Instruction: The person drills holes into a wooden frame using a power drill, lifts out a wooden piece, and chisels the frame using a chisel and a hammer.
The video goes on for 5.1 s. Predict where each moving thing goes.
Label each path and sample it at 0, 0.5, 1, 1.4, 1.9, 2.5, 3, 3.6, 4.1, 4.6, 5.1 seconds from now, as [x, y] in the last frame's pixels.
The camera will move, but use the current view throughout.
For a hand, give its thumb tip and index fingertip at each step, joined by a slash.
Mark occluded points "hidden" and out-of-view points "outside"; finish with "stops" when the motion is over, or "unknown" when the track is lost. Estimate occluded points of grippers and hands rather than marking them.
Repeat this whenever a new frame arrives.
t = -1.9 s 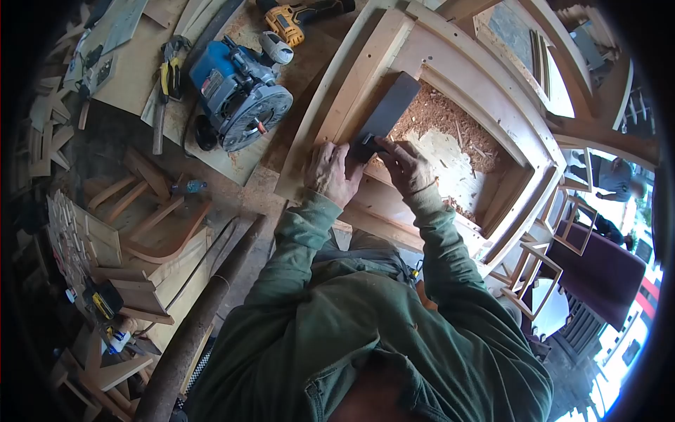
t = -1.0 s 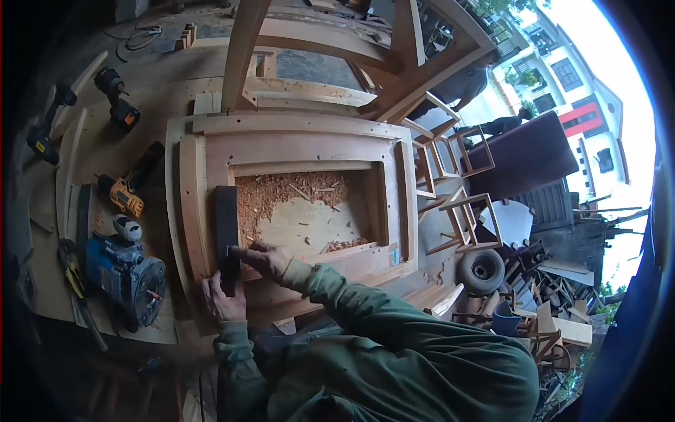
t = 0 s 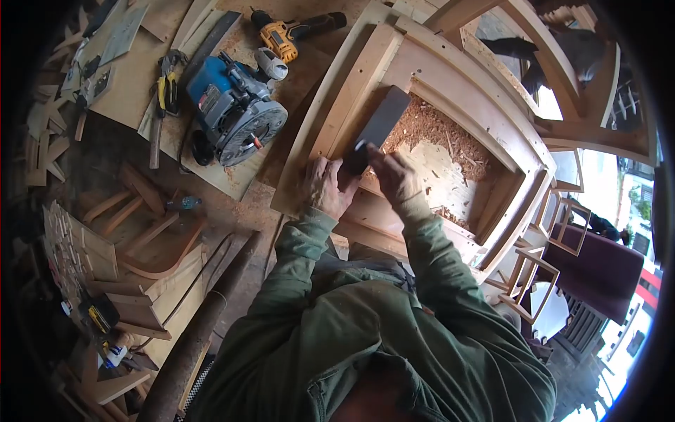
orange-handled chisel: [377, 156] [374, 157] [388, 138] [389, 150] [381, 163] [409, 209] [414, 214] [386, 150] [381, 155] [376, 169] [445, 121]
left hand: [357, 179]/[340, 162] [356, 179]/[341, 161] [356, 180]/[340, 163] [356, 178]/[339, 160] [357, 178]/[340, 161] [390, 192]/[387, 175] [411, 173]/[401, 180] [360, 178]/[340, 158] [361, 177]/[337, 159] [364, 178]/[336, 163] [372, 177]/[343, 143]
right hand: [377, 164]/[370, 150] [372, 165]/[369, 146] [382, 144]/[381, 127] [385, 158]/[382, 144] [381, 164]/[375, 150] [413, 187]/[394, 182] [410, 196]/[397, 181] [383, 159]/[382, 136] [382, 164]/[375, 142] [376, 172]/[363, 157] [435, 113]/[433, 96]

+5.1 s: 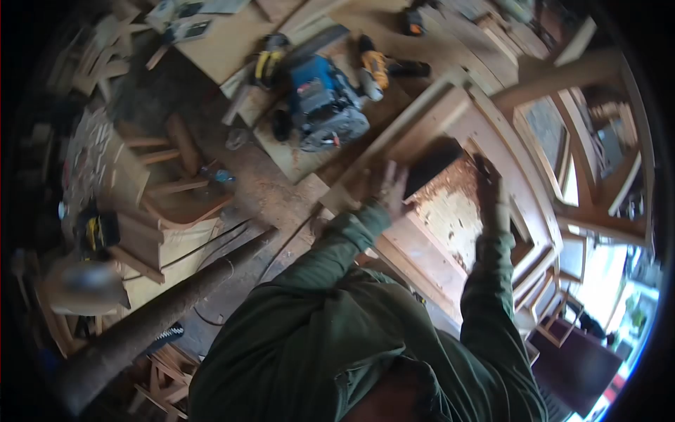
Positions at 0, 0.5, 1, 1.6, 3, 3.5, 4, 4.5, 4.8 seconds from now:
dark rectangular sharpening stone: [430, 165] [434, 169] [234, 72] [236, 64] stops
orange-handled chisel: [485, 175] [467, 241] [411, 243] [391, 239] [481, 301] [522, 304] [465, 218] stops
yellow and black cordless drill: [381, 68] [381, 68] [381, 68] [381, 68] [381, 68] [381, 68] [381, 68] [392, 63] [401, 44]
left hand: [416, 203]/[402, 169] [432, 190]/[431, 173] [246, 81]/[239, 83] [261, 53]/[256, 56] [408, 163]/[416, 136] [418, 141]/[406, 107] [418, 105]/[407, 84] [385, 64]/[391, 48] [417, 43]/[411, 29]
right hand: [480, 168]/[482, 154] [480, 203]/[484, 183] [416, 212]/[407, 214] [393, 213]/[393, 212] [492, 285]/[492, 281] [528, 297]/[524, 293] [466, 223]/[471, 213] [446, 269]/[453, 261] [468, 236]/[484, 222]

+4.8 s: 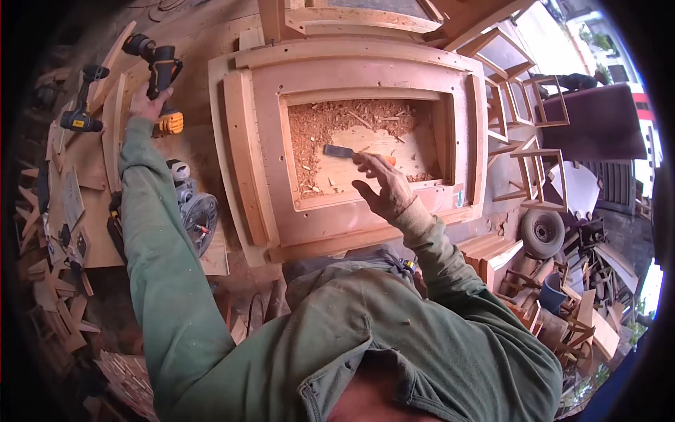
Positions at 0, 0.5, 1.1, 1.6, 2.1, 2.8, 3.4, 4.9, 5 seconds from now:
yellow and black cordless drill: [164, 105] [270, 152] [418, 99] [339, 57] [303, 55] [252, 65] [476, 60] [500, 74] [502, 75]
left hand: [170, 90]/[158, 85] [311, 126]/[308, 118] [281, 107]/[255, 83] [276, 106]/[252, 84] [270, 102]/[244, 85] [291, 40]/[267, 29] [350, 103]/[332, 90] [515, 89]/[492, 63] [518, 90]/[494, 63]
right hand: [359, 184]/[357, 157] [280, 126]/[254, 69] [409, 124]/[404, 106] [335, 82]/[331, 59] [305, 83]/[299, 61] [286, 84]/[287, 59] [469, 82]/[465, 63] [493, 95]/[487, 79] [494, 95]/[489, 82]

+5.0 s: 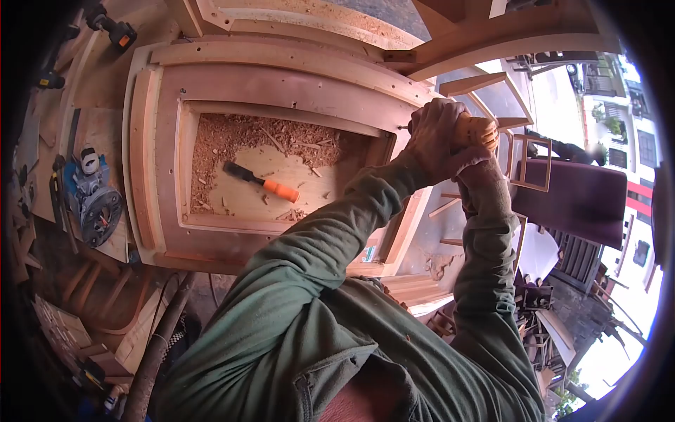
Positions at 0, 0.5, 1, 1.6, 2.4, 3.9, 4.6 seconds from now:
yellow and black cordless drill: [468, 133] [467, 140] [320, 145] [305, 175] stops
wooden template frame with rectangular opening: [278, 167] [278, 167] [278, 167] [278, 167] [284, 166] [254, 240] [192, 307]
left hand: [482, 160]/[461, 113] [391, 128]/[359, 99] [261, 164]/[294, 169] [227, 184]/[249, 178] [257, 97]/[257, 97] [215, 266]/[200, 243] [144, 322]/[145, 304]
right hand: [447, 155]/[448, 135] [451, 160]/[448, 140] [312, 181]/[312, 141] [316, 180]/[310, 164] [436, 163]/[442, 163] [516, 206]/[495, 184] [309, 330]/[296, 317]

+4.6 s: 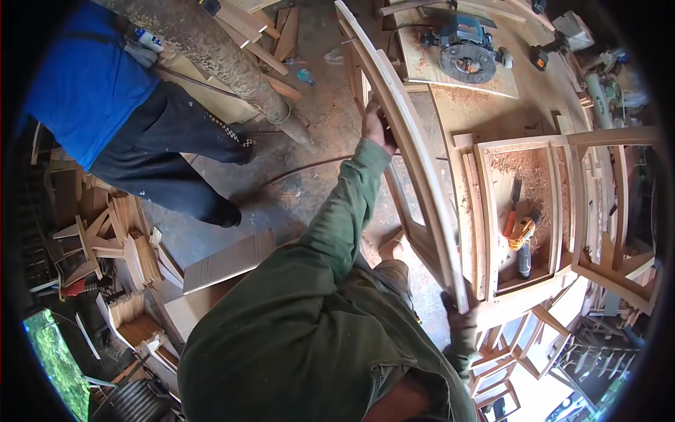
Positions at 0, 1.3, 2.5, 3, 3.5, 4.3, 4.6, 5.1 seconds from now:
wooden template frame with rectangular opening: [406, 164] [322, 111] [340, 109] [367, 48] stops
claw hammer: [413, 5] [413, 5] [413, 5] [418, 5] [421, 1] [534, 282] [532, 304] [528, 298]
left hand: [372, 96]/[396, 102] [336, 158]/[319, 149] [361, 170]/[341, 144] [407, 16]/[401, 5] [420, 12]/[417, 11] [532, 261]/[536, 244] [518, 251]/[530, 245] [512, 218]/[520, 216]
right hand: [444, 295]/[457, 277] [338, 192]/[334, 179] [528, 232]/[536, 224] [508, 156]/[510, 149] [509, 162]/[512, 158] [554, 266]/[553, 262] [539, 295]/[539, 292] [531, 292]/[533, 288]

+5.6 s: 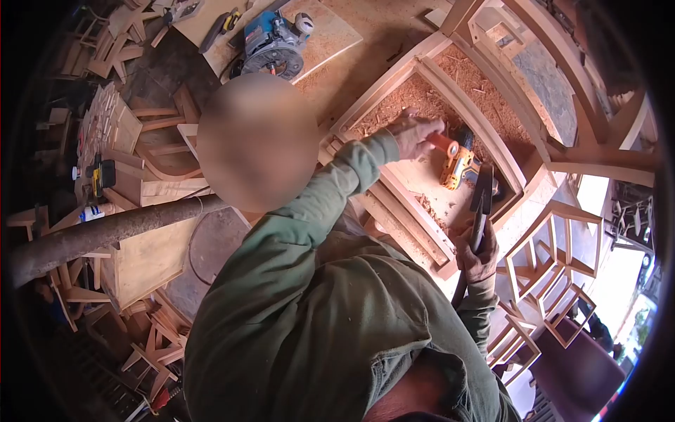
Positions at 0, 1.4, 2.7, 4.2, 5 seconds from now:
orange-handled chisel: [433, 137] [359, 96] [355, 106] [356, 120] [354, 120]
claw hammer: [477, 227] [401, 179] [403, 135] [424, 172] [411, 173]
left hand: [432, 145]/[434, 135] [375, 118]/[362, 112] [366, 118]/[364, 124] [357, 143]/[371, 135] [354, 141]/[366, 138]
right hand: [460, 237]/[468, 225] [361, 186]/[376, 183] [384, 152]/[392, 142] [383, 178]/[397, 173] [370, 184]/[384, 184]

